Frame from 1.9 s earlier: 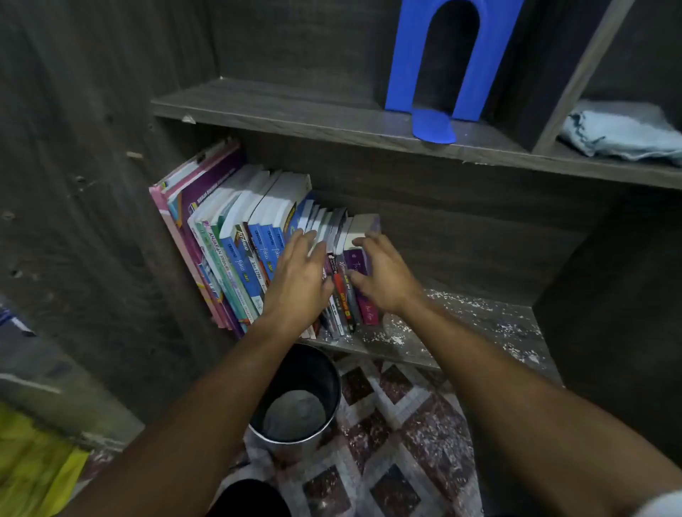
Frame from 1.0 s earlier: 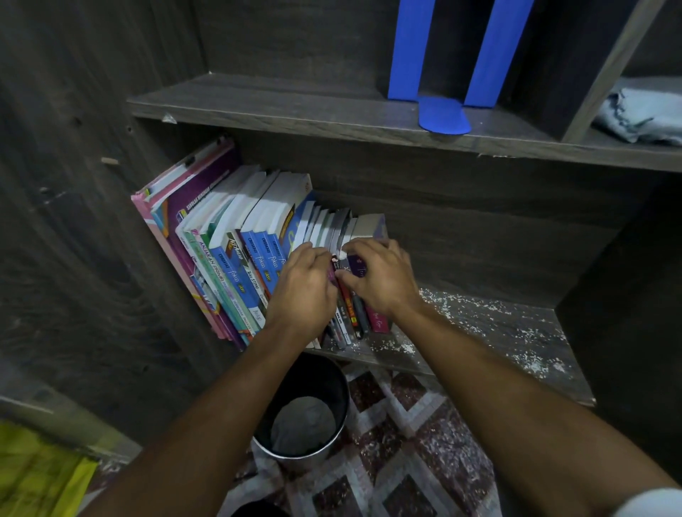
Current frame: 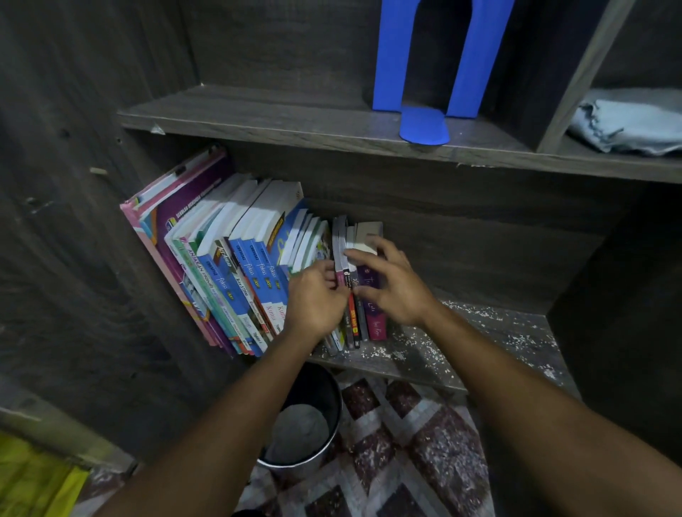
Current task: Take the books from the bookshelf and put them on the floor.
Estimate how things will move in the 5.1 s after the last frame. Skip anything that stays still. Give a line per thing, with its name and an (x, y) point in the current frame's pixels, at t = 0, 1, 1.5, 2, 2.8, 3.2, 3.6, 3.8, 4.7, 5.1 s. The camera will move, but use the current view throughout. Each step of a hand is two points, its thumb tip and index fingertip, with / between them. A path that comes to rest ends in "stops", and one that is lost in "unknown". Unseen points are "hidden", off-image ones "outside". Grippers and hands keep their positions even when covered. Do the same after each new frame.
stack of novels with purple-green cover: (359, 279) (366, 279) (380, 283) (388, 288) (418, 300) (417, 307) (417, 305) (417, 304) (431, 351) (438, 444)
left hand: (341, 285)/(335, 262) (381, 276)/(332, 246) (378, 292)/(348, 253) (404, 305)/(343, 262) (416, 310)/(379, 249) (399, 321)/(377, 273) (409, 328)/(381, 276) (407, 326)/(382, 281) (417, 333)/(373, 273) (418, 419)/(394, 360)
right hand: (357, 288)/(347, 246) (402, 287)/(389, 261) (403, 293)/(389, 267) (414, 292)/(402, 281) (431, 315)/(440, 284) (431, 333)/(445, 302) (428, 329)/(440, 305) (429, 330)/(447, 296) (449, 352)/(473, 306) (460, 437)/(469, 394)

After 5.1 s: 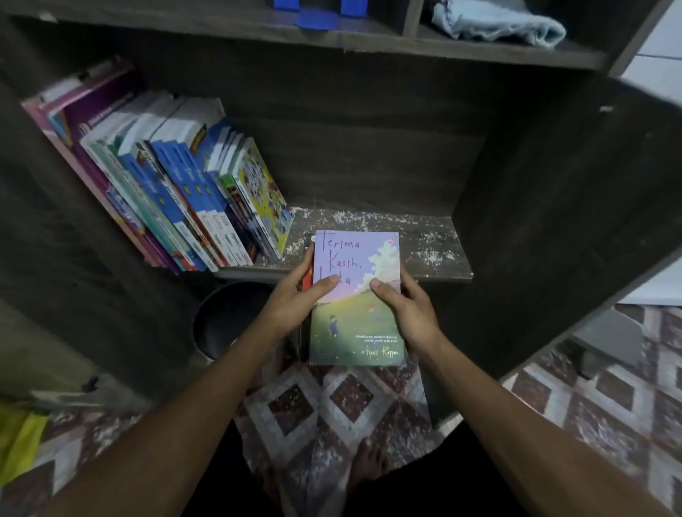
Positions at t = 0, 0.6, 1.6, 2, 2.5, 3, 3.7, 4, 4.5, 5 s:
stack of novels with purple-green cover: (356, 296) (358, 351) (354, 362) (353, 368) (352, 370) (349, 356) stops
left hand: (338, 277)/(318, 241) (344, 339)/(337, 315) (351, 349)/(342, 342) (348, 357)/(337, 351) (342, 367)/(334, 351) (347, 362)/(338, 355) (331, 334)/(329, 309) (312, 315)/(310, 279) (211, 258)/(210, 211) (195, 197)/(185, 152)
right hand: (369, 285)/(380, 261) (369, 342)/(372, 330) (361, 354)/(363, 348) (361, 359)/(363, 355) (360, 358)/(366, 366) (361, 366)/(366, 362) (366, 344)/(367, 319) (345, 320)/(342, 274) (268, 255)/(264, 213) (210, 191)/(203, 150)

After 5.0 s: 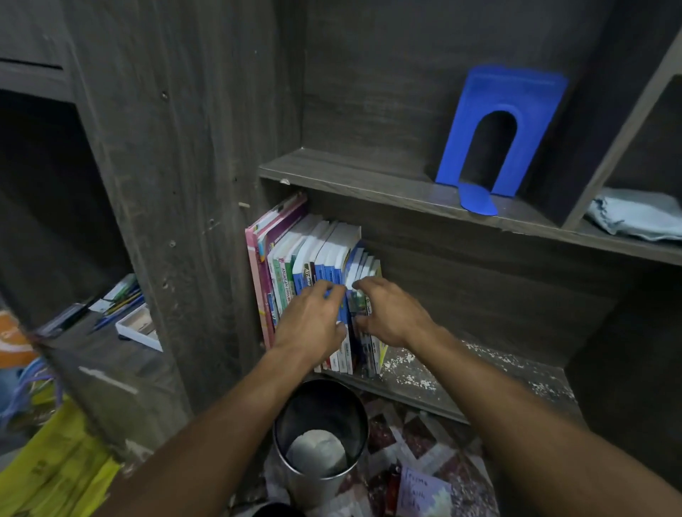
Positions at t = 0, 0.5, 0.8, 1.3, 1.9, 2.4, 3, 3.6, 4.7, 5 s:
stack of comics with yellow cover: (369, 314) (369, 314) (369, 314) (369, 314) (373, 310) (380, 303) (393, 307) (392, 310) (392, 313) (412, 314)
left hand: (341, 319)/(343, 279) (337, 305)/(337, 258) (342, 305)/(338, 258) (351, 313)/(337, 292) (375, 316)/(359, 295) (393, 322)/(366, 292) (407, 309)/(383, 280) (408, 322)/(392, 289) (394, 314)/(376, 305) (403, 308)/(398, 284)
right hand: (355, 316)/(353, 278) (351, 303)/(350, 284) (351, 300)/(347, 278) (353, 301)/(347, 279) (365, 295)/(355, 279) (382, 294)/(371, 278) (412, 300)/(407, 267) (408, 301)/(396, 284) (406, 297)/(405, 271) (430, 296)/(434, 280)

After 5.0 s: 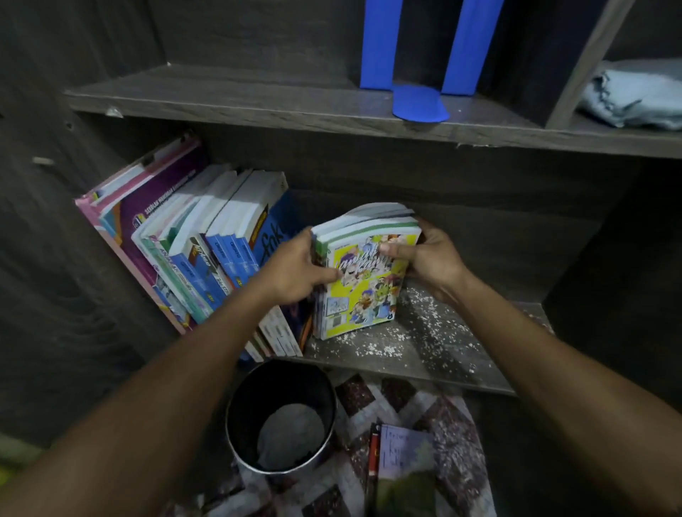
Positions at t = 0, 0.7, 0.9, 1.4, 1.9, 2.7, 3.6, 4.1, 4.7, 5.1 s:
stack of comics with yellow cover: (362, 275) (387, 292) (389, 294) (388, 288) (389, 287) (415, 370) outside (419, 490) (414, 468) (415, 469)
left hand: (343, 274)/(335, 242) (360, 284)/(351, 256) (356, 304)/(349, 282) (356, 304)/(341, 271) (356, 296)/(339, 258) (370, 336)/(354, 288) (395, 468)/(375, 421) (395, 465)/(387, 436) (392, 453)/(389, 436) (391, 457)/(380, 432)
right hand: (378, 252)/(383, 230) (398, 278)/(421, 250) (398, 301)/(419, 264) (408, 304)/(419, 271) (407, 303)/(417, 271) (446, 356)/(453, 320) (465, 481)/(462, 459) (439, 475)/(439, 462) (431, 456)/(430, 450) (432, 456)/(431, 452)

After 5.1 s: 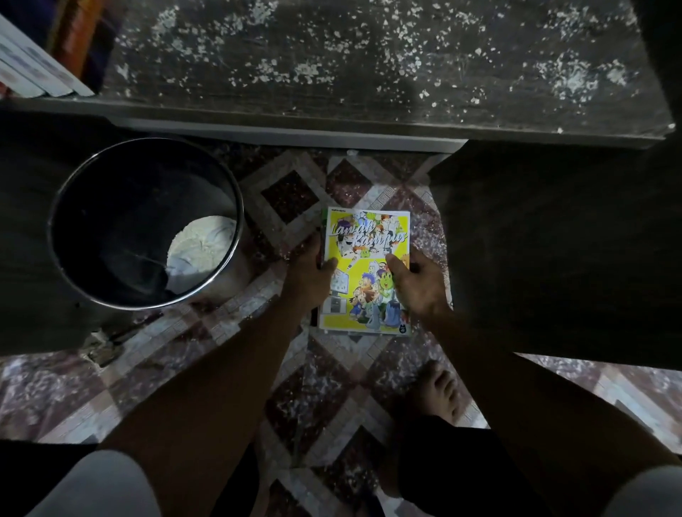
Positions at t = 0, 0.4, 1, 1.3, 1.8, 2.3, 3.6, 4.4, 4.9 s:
stack of comics with yellow cover: (365, 271) (362, 274) (362, 274) (362, 275) (354, 250) stops
left hand: (335, 261)/(322, 235) (332, 264)/(319, 239) (334, 271)/(325, 246) (334, 276)/(331, 255) (355, 274)/(351, 244) (345, 280)/(334, 227) unknown
right hand: (388, 253)/(387, 248) (382, 261)/(381, 252) (383, 258)/(385, 264) (385, 272)/(390, 277) (393, 274)/(404, 252) (405, 305)/(403, 242) unknown

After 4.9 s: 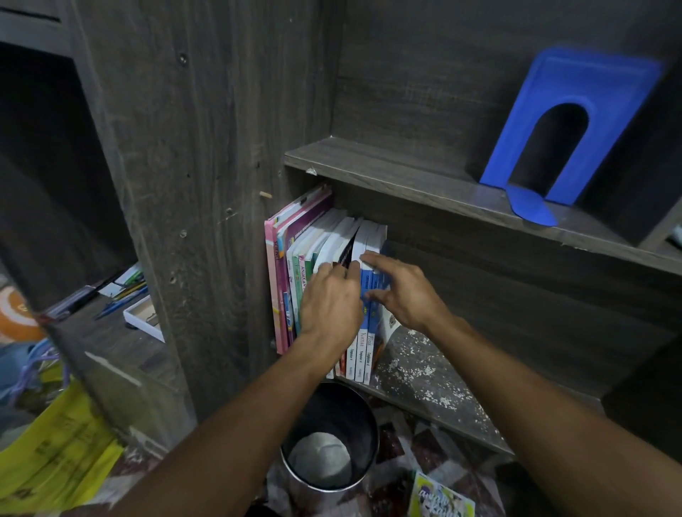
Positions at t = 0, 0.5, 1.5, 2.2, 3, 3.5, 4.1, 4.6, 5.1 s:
stack of blue Fokus textbooks: (369, 298) (368, 299) (379, 295) (383, 299) (387, 299) (393, 300) (394, 303) (426, 310) (448, 329)
left hand: (357, 289)/(352, 256) (371, 304)/(351, 273) (394, 297)/(364, 261) (385, 311)/(367, 272) (383, 310)/(364, 289) (387, 317)/(375, 286) (393, 303)/(369, 290) (399, 293)/(392, 273) (417, 298)/(416, 271)
right hand: (365, 295)/(364, 253) (372, 298)/(374, 254) (407, 278)/(403, 243) (406, 273)/(395, 247) (406, 273)/(398, 256) (426, 264)/(408, 261) (422, 264)/(406, 254) (462, 275)/(460, 263) (484, 305)/(499, 292)

